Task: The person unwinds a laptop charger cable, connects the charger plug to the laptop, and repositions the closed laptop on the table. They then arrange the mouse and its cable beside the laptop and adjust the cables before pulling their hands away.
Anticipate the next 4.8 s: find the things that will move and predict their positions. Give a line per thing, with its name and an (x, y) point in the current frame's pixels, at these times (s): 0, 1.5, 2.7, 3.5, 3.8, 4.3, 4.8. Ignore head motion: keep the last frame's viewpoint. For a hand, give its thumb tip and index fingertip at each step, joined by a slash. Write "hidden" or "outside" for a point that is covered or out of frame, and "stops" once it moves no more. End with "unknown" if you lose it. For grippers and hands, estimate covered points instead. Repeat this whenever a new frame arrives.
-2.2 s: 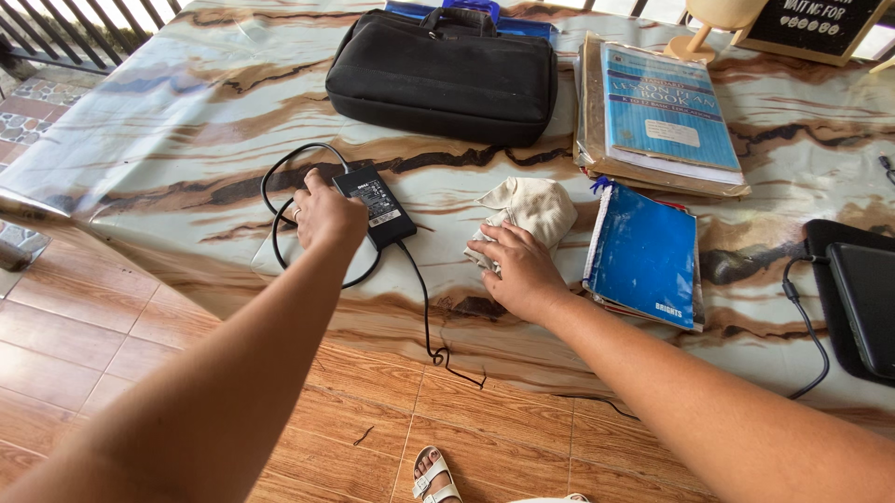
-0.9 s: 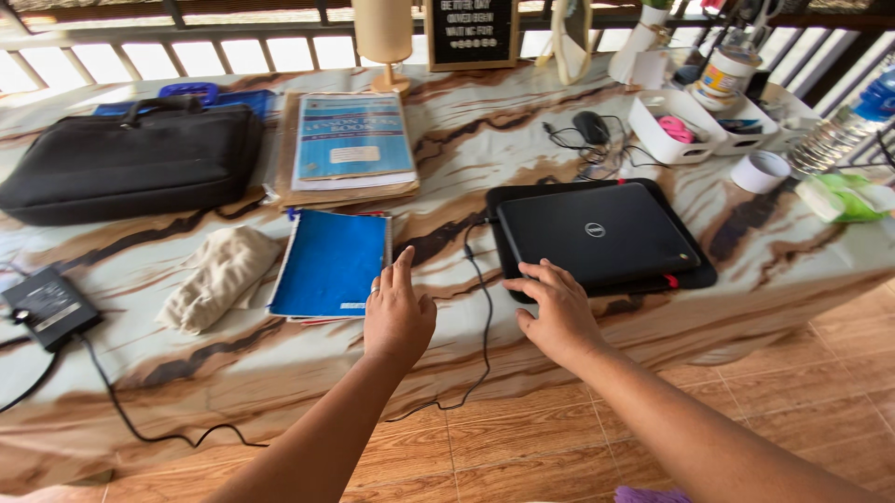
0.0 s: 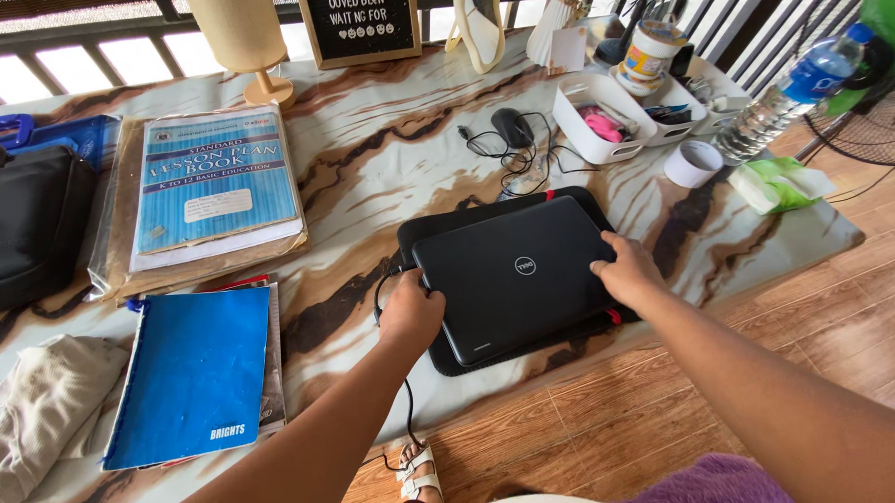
black wired mouse: (512, 127) (512, 127) (514, 111) (570, 84) (659, 106) (684, 177) (662, 206)
left hand: (435, 296)/(416, 269) (466, 239)/(445, 205) (474, 127)/(479, 119) (417, 148)/(420, 149) (380, 158)/(385, 157) (437, 169)/(434, 141) (584, 203)/(575, 195)
right hand: (594, 263)/(608, 230) (568, 213)/(573, 187) (510, 117)/(525, 94) (567, 90)/(574, 70) (664, 101)/(668, 102) (671, 169)/(702, 168) (666, 187)/(667, 204)

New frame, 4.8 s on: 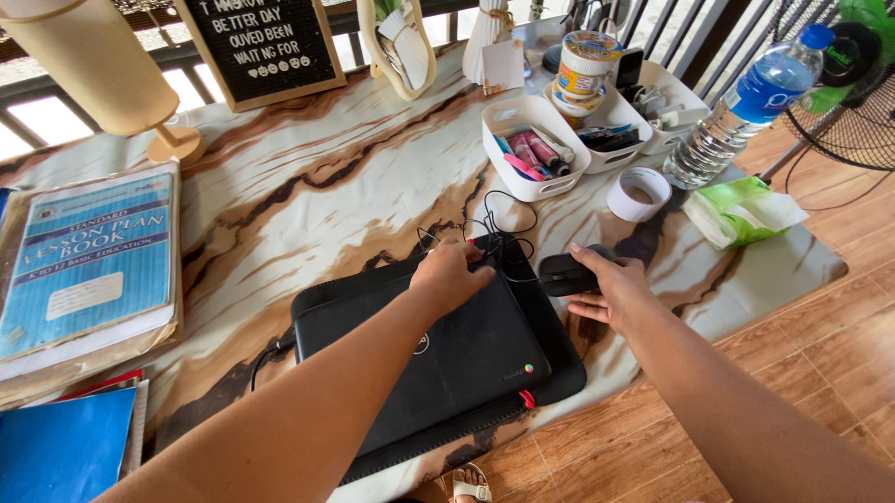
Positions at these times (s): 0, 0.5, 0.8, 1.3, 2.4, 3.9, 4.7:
black wired mouse: (575, 271) (552, 306) (547, 314) stops
left hand: (482, 272)/(476, 260) (466, 257)/(459, 253) (461, 250)/(453, 249) (451, 235)/(449, 231) (317, 218)/(298, 225) (313, 268)/(307, 250) (255, 321)/(256, 339)
right hand: (577, 248)/(587, 262) (567, 295)/(590, 333) (557, 284)/(568, 273) (496, 265)/(509, 264) (477, 227)/(477, 208) (518, 244)/(523, 243) (471, 242)/(468, 232)

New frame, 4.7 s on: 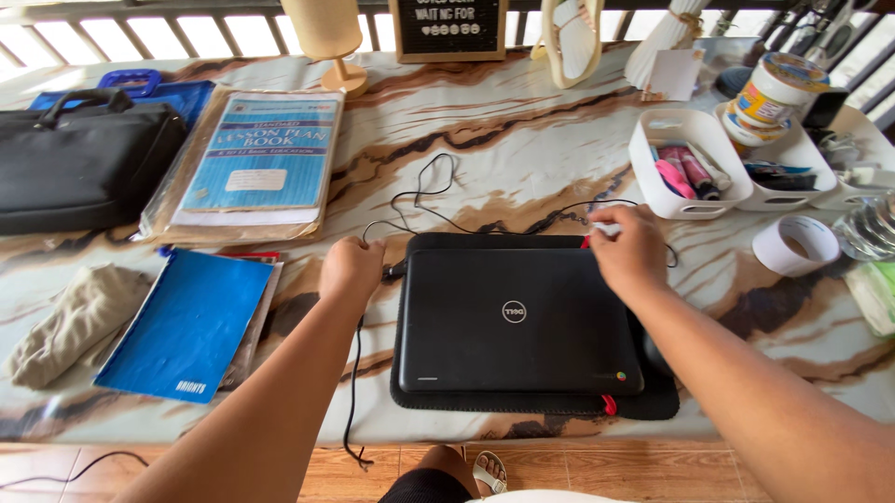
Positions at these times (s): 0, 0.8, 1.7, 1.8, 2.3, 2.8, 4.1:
left hand: (381, 241)/(375, 258) (379, 287)/(374, 313) (374, 306)/(365, 314) (376, 311)/(368, 320) (374, 318)/(371, 325) (377, 323)/(376, 328) (379, 337)/(377, 328)
right hand: (596, 231)/(596, 220) (390, 210)/(383, 206) (402, 332)/(397, 288) (404, 339)/(400, 290) (406, 347)/(408, 302) (405, 348)/(406, 303) (397, 388)/(408, 317)

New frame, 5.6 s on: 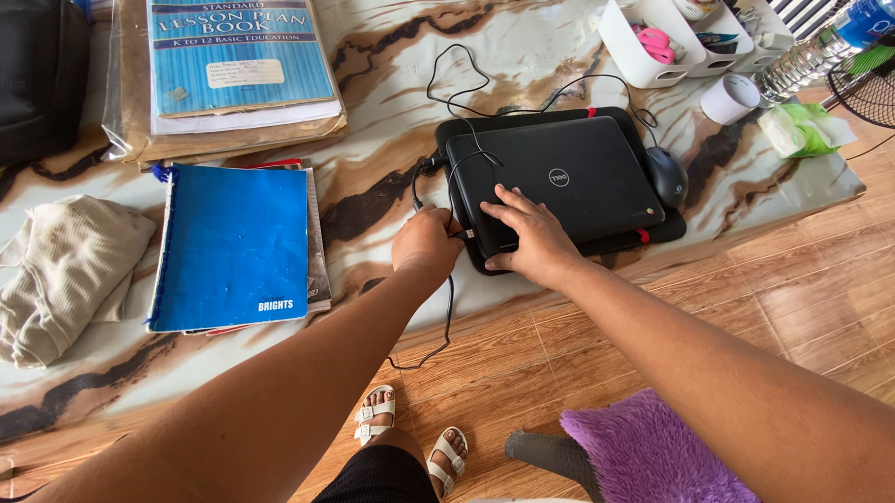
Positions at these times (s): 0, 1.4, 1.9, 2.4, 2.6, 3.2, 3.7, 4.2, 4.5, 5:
left hand: (460, 246)/(454, 236) (460, 245)/(451, 237) (460, 238)/(452, 245) (465, 248)/(455, 236) (461, 240)/(455, 236) (455, 232)/(445, 210) (462, 241)/(453, 233) (465, 241)/(456, 235) (466, 239)/(458, 234) (471, 235)/(461, 222)
right hand: (485, 271)/(482, 204) (486, 272)/(483, 206) (489, 271)/(485, 205) (488, 271)/(484, 206) (488, 270)/(481, 205) (473, 235)/(474, 223) (490, 251)/(488, 213) stops

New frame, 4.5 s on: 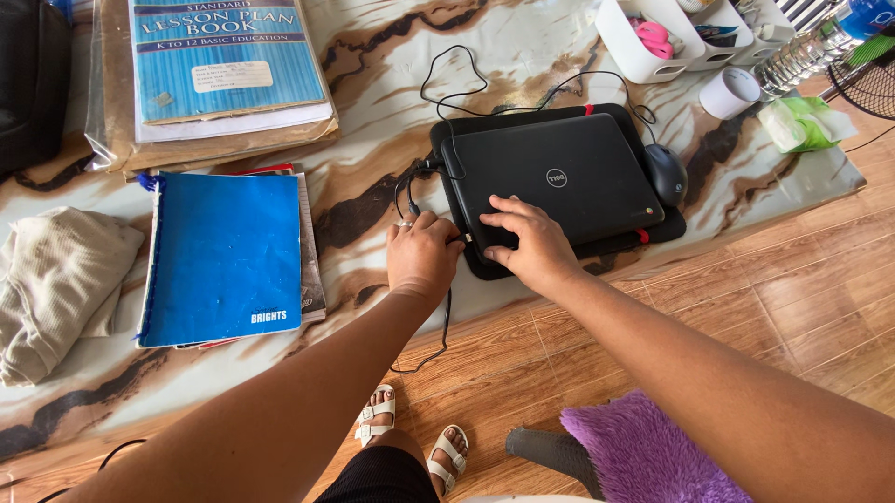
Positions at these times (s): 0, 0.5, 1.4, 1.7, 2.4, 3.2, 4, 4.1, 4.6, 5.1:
black wired mouse: (666, 173) (666, 173) (666, 173) (666, 173) (707, 153) (679, 158) (671, 186) (671, 181) (659, 183) (655, 179)
left hand: (463, 244)/(454, 239) (468, 240)/(457, 226) (410, 155)/(403, 161) (436, 150)/(408, 111) (385, 151)/(344, 134) (486, 190)/(457, 151) (471, 190)/(444, 168) (469, 188)/(440, 170) (474, 199)/(443, 181) (481, 206)/(461, 177)
right hand: (486, 256)/(483, 222) (486, 258)/(481, 223) (517, 236)/(508, 215) (614, 183)/(614, 159) (686, 166)/(703, 130) (644, 173)/(647, 157) (638, 161)/(634, 157) (647, 156)/(640, 146) (649, 157)/(651, 149) (649, 155)/(642, 152)

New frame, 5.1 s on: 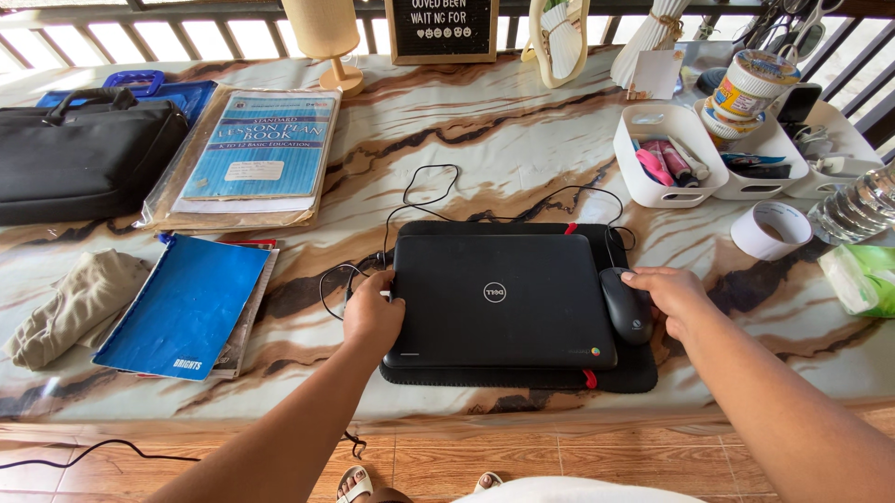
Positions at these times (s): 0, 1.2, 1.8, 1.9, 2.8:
left hand: (399, 301)/(391, 271) (359, 213)/(343, 199) (298, 249)/(292, 273) (283, 251)/(275, 271) (331, 280)/(301, 235)
right hand: (627, 277)/(628, 272) (515, 234)/(507, 217) (562, 183)/(558, 173) (580, 177)/(582, 160) (494, 233)/(491, 210)

